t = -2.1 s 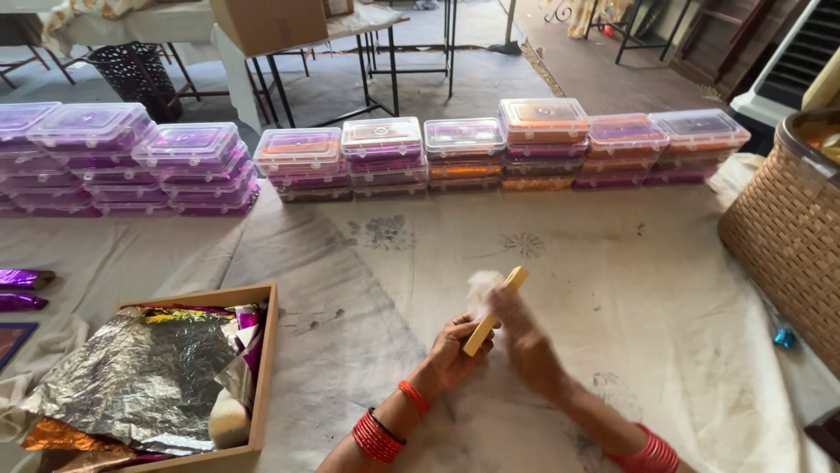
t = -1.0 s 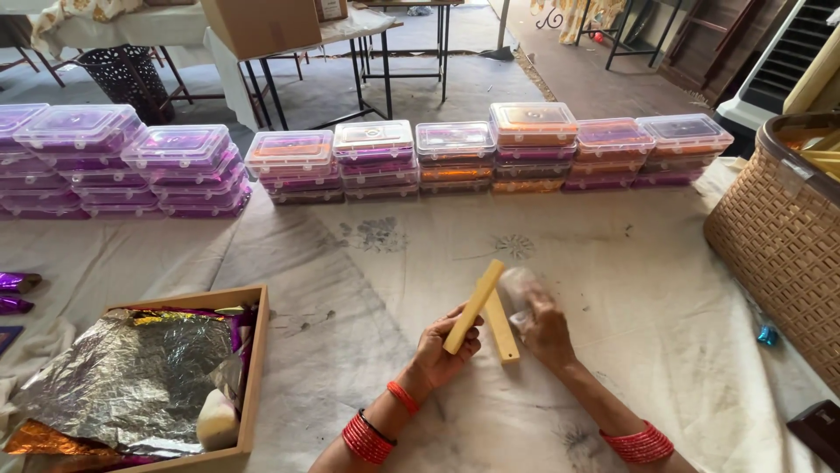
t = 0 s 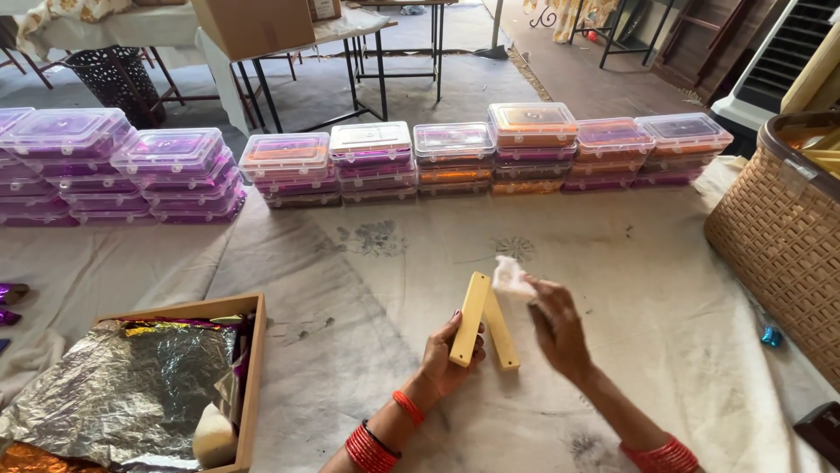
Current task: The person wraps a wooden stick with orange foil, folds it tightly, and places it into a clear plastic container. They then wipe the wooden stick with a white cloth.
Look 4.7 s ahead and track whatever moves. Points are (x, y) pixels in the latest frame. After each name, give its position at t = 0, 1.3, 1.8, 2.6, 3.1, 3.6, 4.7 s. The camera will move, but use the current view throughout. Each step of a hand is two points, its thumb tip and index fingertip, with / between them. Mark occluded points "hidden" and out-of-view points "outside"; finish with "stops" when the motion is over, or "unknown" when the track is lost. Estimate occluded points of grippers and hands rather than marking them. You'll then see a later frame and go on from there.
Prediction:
yellow slotted wooden stick: (470, 319) (490, 300) (481, 298) (504, 315) (502, 310) (497, 309) (495, 314)
white cloth: (512, 279) (459, 324) (461, 317) (489, 289) (479, 303) (469, 311) (456, 336)
left hand: (457, 310)/(477, 325) (460, 331)/(484, 325) (457, 323)/(471, 319) (477, 328)/(492, 327) (475, 328)/(489, 328) (471, 334)/(483, 326) (453, 333)/(483, 334)
right hand: (533, 303)/(527, 283) (499, 351)/(480, 331) (501, 334)/(483, 317) (517, 321)/(499, 301) (505, 335)/(490, 318) (510, 343)/(478, 333) (490, 363)/(466, 359)

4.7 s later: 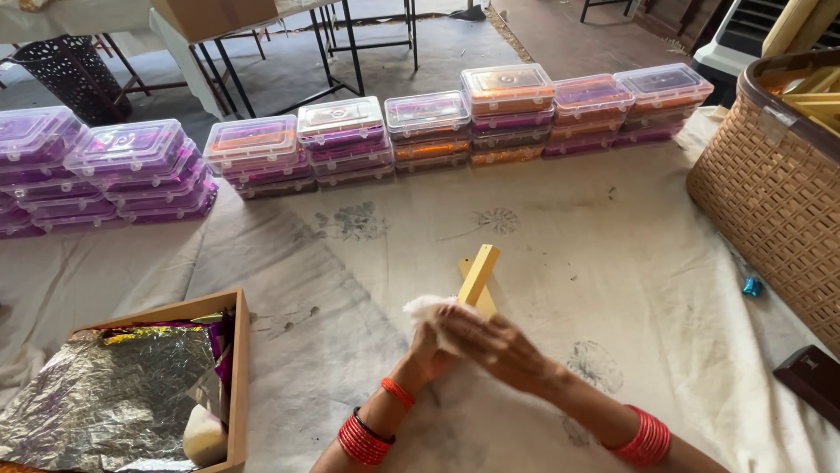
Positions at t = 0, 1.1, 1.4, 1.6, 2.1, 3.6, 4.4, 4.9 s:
white cloth: (432, 315) (427, 320) (460, 274) (428, 319) (422, 320) (474, 263) (432, 309) (450, 284)
left hand: (430, 313)/(461, 311) (444, 301)/(469, 291) (454, 305)/(465, 306) (431, 300)/(462, 300) (442, 301)/(462, 296) (456, 307)/(469, 308) (444, 311)/(462, 303) (451, 309)/(458, 312)
right hand: (467, 339)/(442, 338) (464, 342)/(440, 341) (500, 301)/(481, 280) (462, 346)/(437, 341) (457, 354)/(429, 342) (508, 296)/(486, 275) (463, 340)/(442, 333) (487, 323)/(460, 299)

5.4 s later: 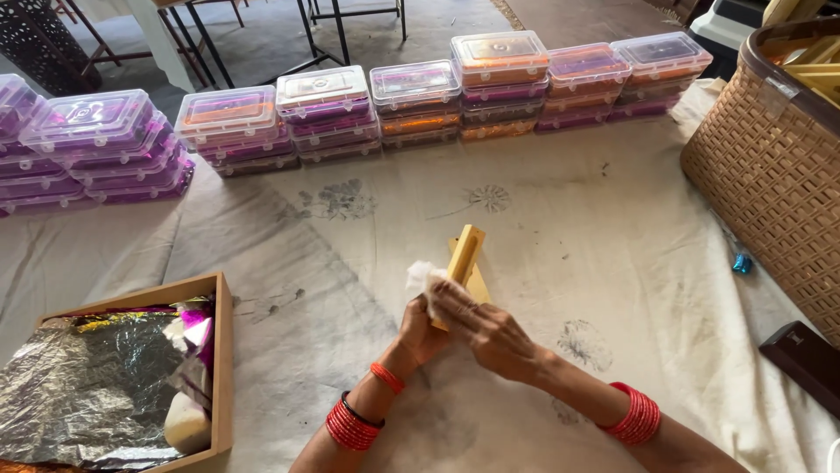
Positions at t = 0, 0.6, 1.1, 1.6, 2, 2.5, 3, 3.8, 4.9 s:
yellow slotted wooden stick: (457, 277) (448, 273) (448, 278) (459, 286) (456, 283) (453, 284) (457, 292) (458, 281) (466, 293)
white cloth: (424, 281) (418, 295) (421, 292) (443, 261) (434, 340) (439, 351) (480, 239) (438, 318) (467, 280)
left hand: (435, 287)/(457, 287) (413, 280)/(448, 291) (427, 291)/(452, 292) (437, 287)/(454, 292) (437, 287)/(456, 291) (436, 286)/(457, 294) (443, 290)/(461, 292) (440, 286)/(458, 295) (449, 291)/(463, 296)
right hand: (473, 309)/(438, 300) (455, 331)/(426, 322) (466, 313)/(433, 308) (500, 291)/(461, 278) (466, 342)/(449, 346) (459, 351)/(456, 355) (514, 279)/(503, 252) (454, 331)/(445, 325) (478, 306)/(466, 301)

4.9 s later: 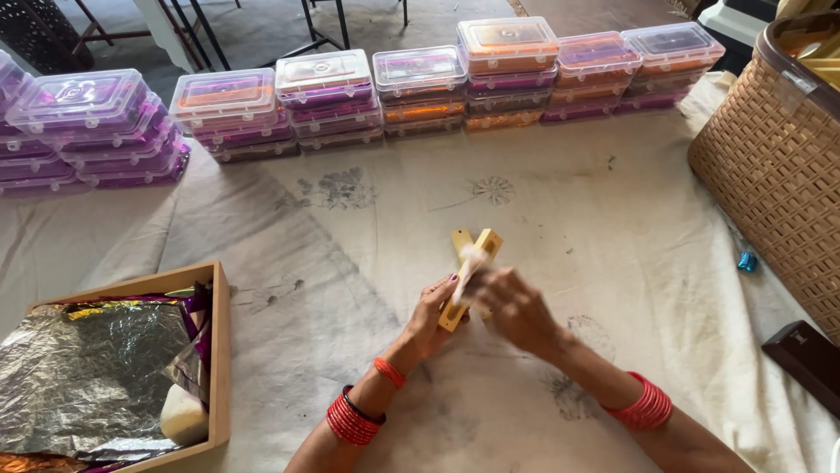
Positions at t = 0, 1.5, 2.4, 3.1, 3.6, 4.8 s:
yellow slotted wooden stick: (470, 280) (461, 269) (466, 280) (469, 285) (471, 288) (476, 296)
white cloth: (471, 267) (439, 290) (448, 273) (476, 243) (482, 233) (486, 260)
left hand: (453, 277)/(467, 283) (414, 266)/(459, 274) (442, 272)/(464, 284) (449, 277)/(473, 291) (430, 275)/(479, 282) (438, 285)/(483, 292)
right hand: (482, 294)/(470, 288) (469, 312)/(444, 294) (482, 305)/(453, 279) (493, 279)/(478, 247) (505, 268)/(486, 239) (491, 285)/(477, 267)

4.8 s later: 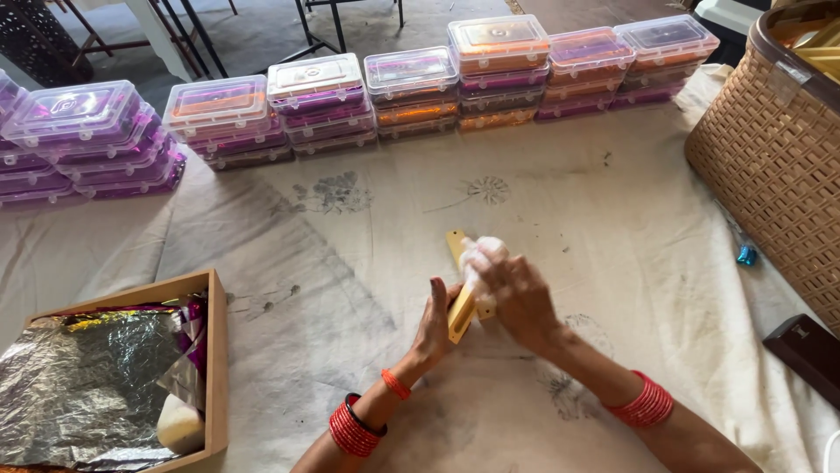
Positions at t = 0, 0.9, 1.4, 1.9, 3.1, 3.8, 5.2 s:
yellow slotted wooden stick: (471, 294) (470, 297) (465, 302) (450, 280) (476, 309) (448, 273) (456, 279)
white cloth: (480, 259) (484, 244) (495, 272) (481, 270) (495, 270) (442, 292) (446, 310)
left hand: (432, 284)/(479, 290) (459, 283)/(474, 287) (461, 289)/(487, 301) (444, 275)/(458, 268) (472, 292)/(491, 289) (442, 278)/(453, 271) (456, 290)/(462, 275)
right hand: (486, 283)/(471, 266) (503, 281)/(496, 237) (510, 286)/(480, 243) (494, 290)/(480, 256) (498, 286)/(488, 248) (468, 324)/(452, 282) (465, 327)/(454, 320)

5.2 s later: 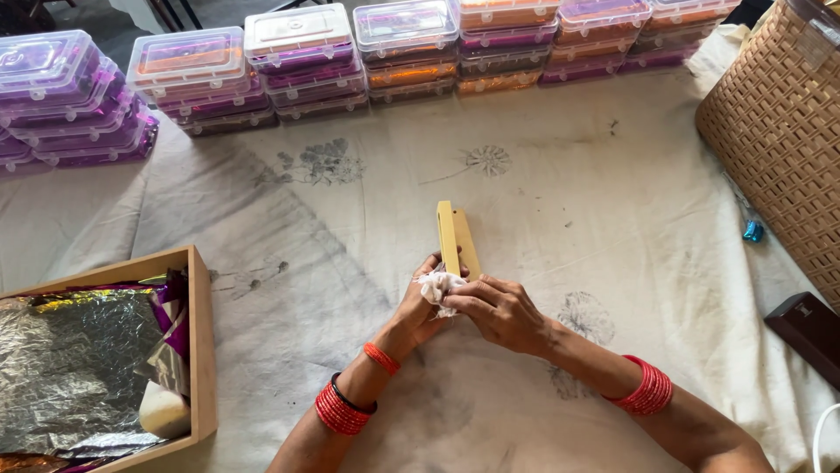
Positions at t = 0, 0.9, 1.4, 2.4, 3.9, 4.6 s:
yellow slotted wooden stick: (450, 255) (450, 253) (468, 262) (464, 260) (458, 258) (461, 265)
white cloth: (441, 289) (436, 285) (452, 253) (454, 235) (450, 277) (471, 227)
left hand: (451, 267)/(457, 251) (446, 265)/(454, 250) (456, 272)/(467, 256) (450, 267)/(457, 260) (433, 269)/(421, 222) (439, 269)/(433, 232)
right hand: (460, 307)/(449, 300) (453, 310)/(444, 295) (468, 279)/(461, 266) (473, 275)/(454, 267) (453, 309)/(443, 293) (495, 251)/(489, 236)

